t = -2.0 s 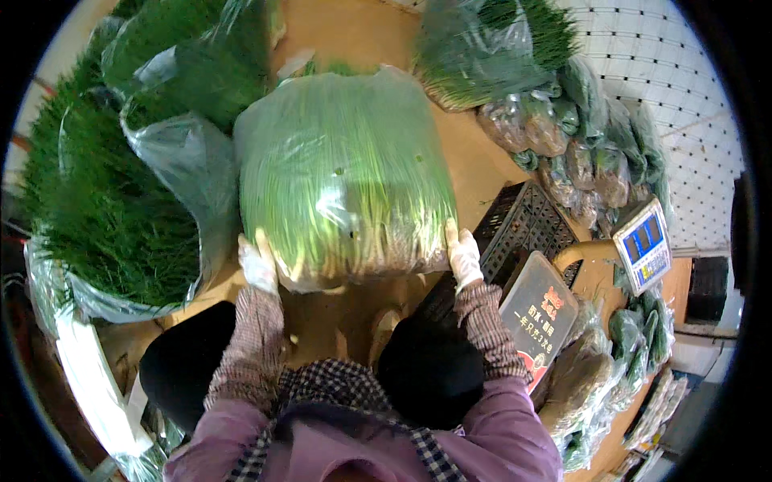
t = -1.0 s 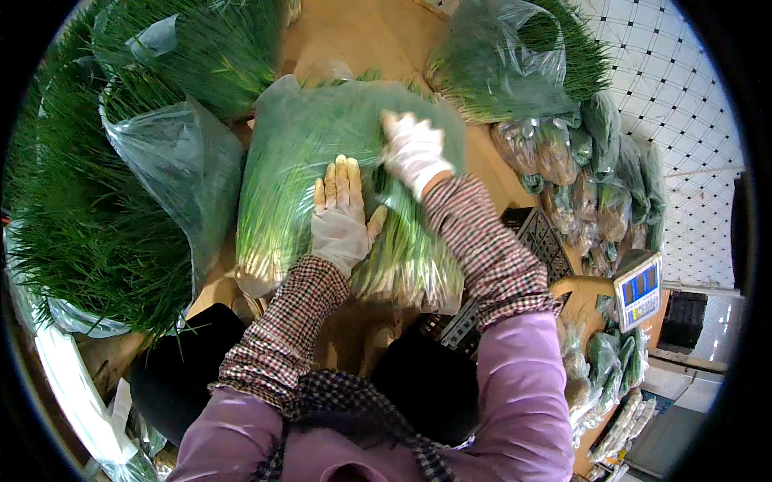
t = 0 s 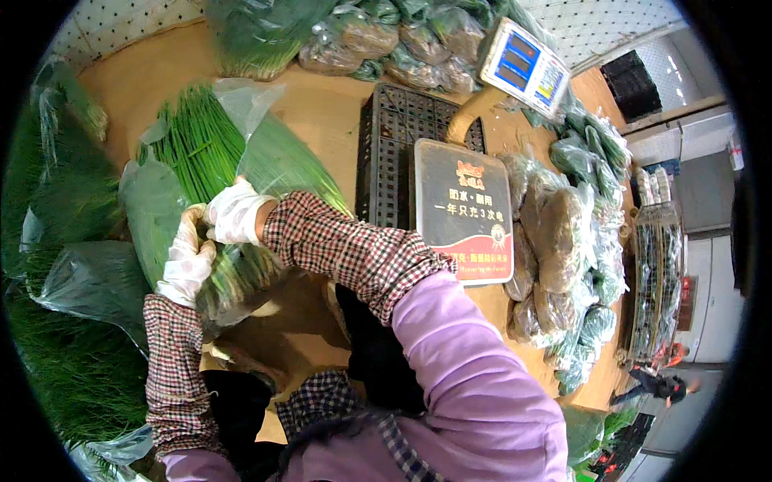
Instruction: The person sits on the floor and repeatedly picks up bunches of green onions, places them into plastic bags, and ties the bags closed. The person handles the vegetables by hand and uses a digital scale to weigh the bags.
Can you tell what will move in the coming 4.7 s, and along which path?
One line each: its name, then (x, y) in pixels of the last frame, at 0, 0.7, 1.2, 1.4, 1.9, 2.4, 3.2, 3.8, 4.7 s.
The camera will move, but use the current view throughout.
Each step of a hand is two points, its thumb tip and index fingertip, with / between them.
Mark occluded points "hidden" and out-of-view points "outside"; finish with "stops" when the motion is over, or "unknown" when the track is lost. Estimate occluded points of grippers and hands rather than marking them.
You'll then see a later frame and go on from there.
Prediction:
large clear plastic wrapping: (229, 217) (272, 289) (203, 338) stops
left hand: (211, 242)/(210, 212) (194, 349)/(193, 345) (338, 307)/(331, 292) (321, 269)/(315, 245) (247, 279)/(234, 261) (226, 280)/(203, 271) (245, 290)/(237, 292) outside outside
right hand: (217, 237)/(220, 227) (391, 228)/(392, 223) (516, 252)/(506, 252) (509, 259)/(499, 259) (274, 241)/(270, 231) (230, 243)/(238, 238) (293, 298)/(288, 306) (270, 330)/(269, 328) outside

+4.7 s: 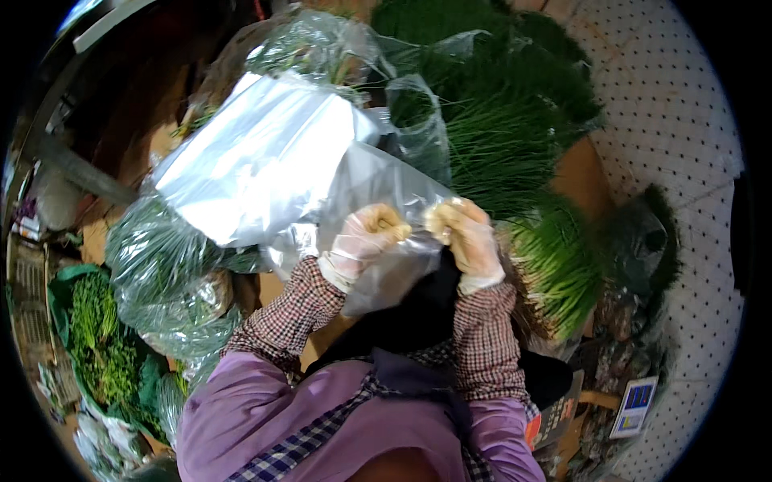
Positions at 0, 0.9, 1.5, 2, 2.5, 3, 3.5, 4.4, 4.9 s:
clear plastic carrier bag: (384, 223) (523, 272) (580, 326) (648, 392) (570, 416) (556, 397) stops
handful of green onions: hidden hidden hidden hidden hidden hidden (555, 279) (576, 288) (553, 312)
left hand: (400, 228)/(394, 224) (368, 149)/(368, 126) (596, 248)/(596, 246) (630, 413)/(642, 416) (623, 354)/(626, 349) (546, 342)/(561, 311) (516, 291)/(518, 275) (528, 305)/(539, 284) (531, 315)/(533, 307)
right hand: (465, 205)/(446, 209) (578, 348)/(587, 341) (580, 416)/(576, 421) (628, 448)/(636, 445) (590, 472)/(596, 471) (587, 429)/(599, 425) (529, 299)/(561, 313) (542, 320)/(537, 313) (529, 323)/(525, 315)

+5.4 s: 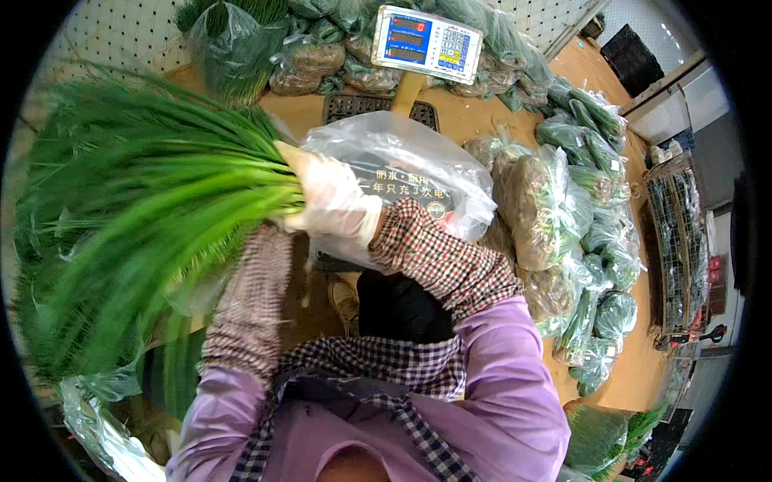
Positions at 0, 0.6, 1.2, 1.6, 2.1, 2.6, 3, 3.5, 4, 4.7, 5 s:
clear plastic carrier bag: (410, 169) (359, 153) (312, 191) (312, 191) (312, 191) (312, 191) (312, 191) (312, 191) (363, 181) (332, 164) (349, 163)
handful of green onions: (193, 199) (371, 156) (313, 176) (313, 176) (313, 176) (313, 176) (313, 176) (313, 176) (313, 176) hidden hidden
handful of green onions: hidden hidden (249, 165) (247, 165) (234, 181) (219, 181) (176, 118) (208, 247) (152, 291) (361, 167) (377, 164)
left hand: (314, 143)/(311, 137) (237, 99)/(241, 84) (221, 262)/(193, 261) (220, 257)/(175, 248) (239, 259)/(209, 243) (295, 253)/(278, 234) (222, 277)/(229, 276) (225, 279)/(233, 258) (266, 180)/(248, 161) (218, 124)/(232, 121) (242, 171)/(216, 134)
right hand: (282, 210)/(281, 138) (434, 177)/(436, 167) (250, 217)/(275, 202) (265, 190)/(268, 184) (250, 217)/(240, 219) (237, 190)/(219, 205) (192, 119)/(186, 129) (248, 295)/(247, 250) (247, 260)/(220, 231) (435, 172)/(442, 166) (430, 177)/(437, 165)

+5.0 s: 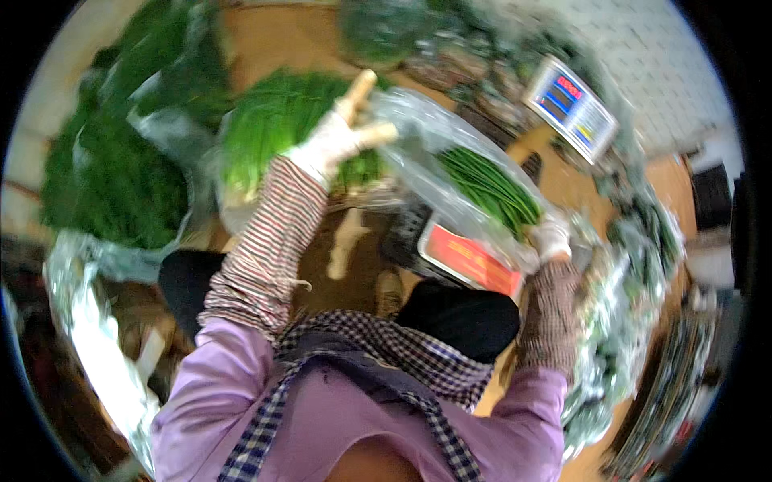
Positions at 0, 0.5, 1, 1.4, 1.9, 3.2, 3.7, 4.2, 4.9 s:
clear plastic carrier bag: (458, 175) (464, 185) (464, 185) (464, 185) (497, 169) (488, 191) (477, 209) stops
handful of green onions: hidden (302, 145) (355, 156) (339, 157) (280, 128) (489, 197) stops
handful of green onions: hidden hidden hidden hidden hidden hidden hidden (259, 153) (277, 152)
left hand: (387, 137)/(369, 89) (277, 221)/(269, 209) (341, 209)/(320, 203) (340, 244)/(314, 210) (413, 125)/(389, 107) (401, 112)/(406, 103) (235, 199)/(230, 196) (275, 199)/(275, 196) (325, 208)/(345, 204)
right hand: (524, 225)/(533, 217) (292, 190)/(331, 167) (343, 212)/(336, 210) (330, 218)/(333, 209) (396, 148)/(420, 98) (496, 257)/(493, 250) (320, 172)/(329, 168) (323, 181)/(318, 179) (303, 208)/(307, 187)

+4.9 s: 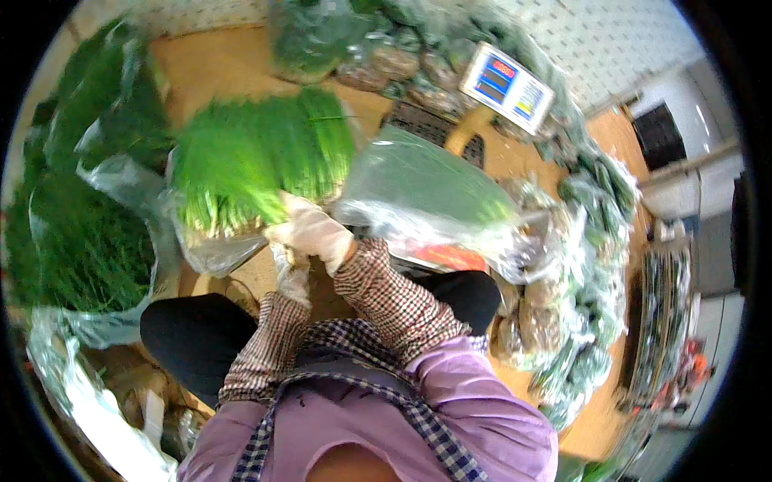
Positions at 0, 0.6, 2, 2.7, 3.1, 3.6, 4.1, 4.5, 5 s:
clear plastic carrier bag: (434, 202) (430, 195) (449, 199) (469, 198) (458, 211) (438, 187) (461, 236) (418, 215) (412, 202)
handful of green onions: (235, 181) (364, 190) (461, 208) (461, 208) hidden hidden hidden hidden hidden
handful of green onions: hidden hidden (204, 184) (242, 188) (463, 208) hidden hidden hidden hidden
left hand: (288, 228)/(306, 221) (379, 111)/(382, 109) (212, 221)/(212, 213) (370, 143)/(374, 144) (410, 149)/(430, 105) (400, 83)/(402, 80) (563, 213)/(564, 223) (412, 175)/(411, 168) (454, 235)/(458, 240)
right hand: (271, 232)/(269, 210) (438, 184)/(432, 170) (320, 194)/(319, 185) (379, 177)/(374, 136) (482, 245)/(484, 228) (561, 251)/(557, 242) (557, 183)/(525, 171) (475, 243)/(463, 233) (467, 222)/(452, 212)

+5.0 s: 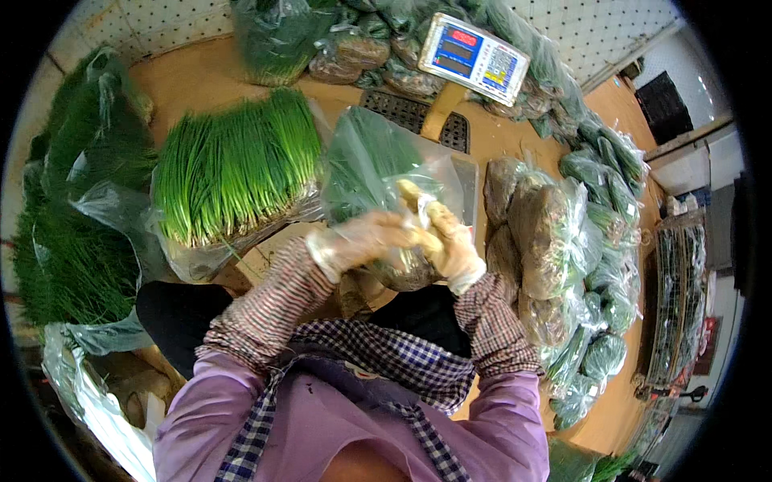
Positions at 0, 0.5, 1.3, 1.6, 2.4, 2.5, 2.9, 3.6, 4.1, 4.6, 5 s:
clear plastic carrier bag: (384, 193) (391, 201) (301, 234) (277, 266) (284, 275) (292, 264) (279, 260) (225, 257) (205, 63) (160, 111) (160, 111)
left hand: (411, 228)/(422, 232) (360, 151)/(362, 142) (261, 257)/(260, 235) (288, 297)/(315, 288) (305, 292)/(329, 286) (306, 284)/(329, 278) (290, 266)/(311, 261) (263, 247)/(286, 238) (170, 253)/(168, 239) (134, 287)/(131, 275) (124, 411)/(121, 415)
right hand: (431, 211)/(415, 201) (442, 265)/(442, 272) (361, 209)/(357, 198) (294, 264)/(290, 246) (303, 271)/(300, 247) (308, 268)/(299, 252) (226, 317)/(242, 302) (263, 203)/(263, 182) (222, 23)/(230, 13) (236, 139)/(244, 138) (239, 179)/(242, 179)

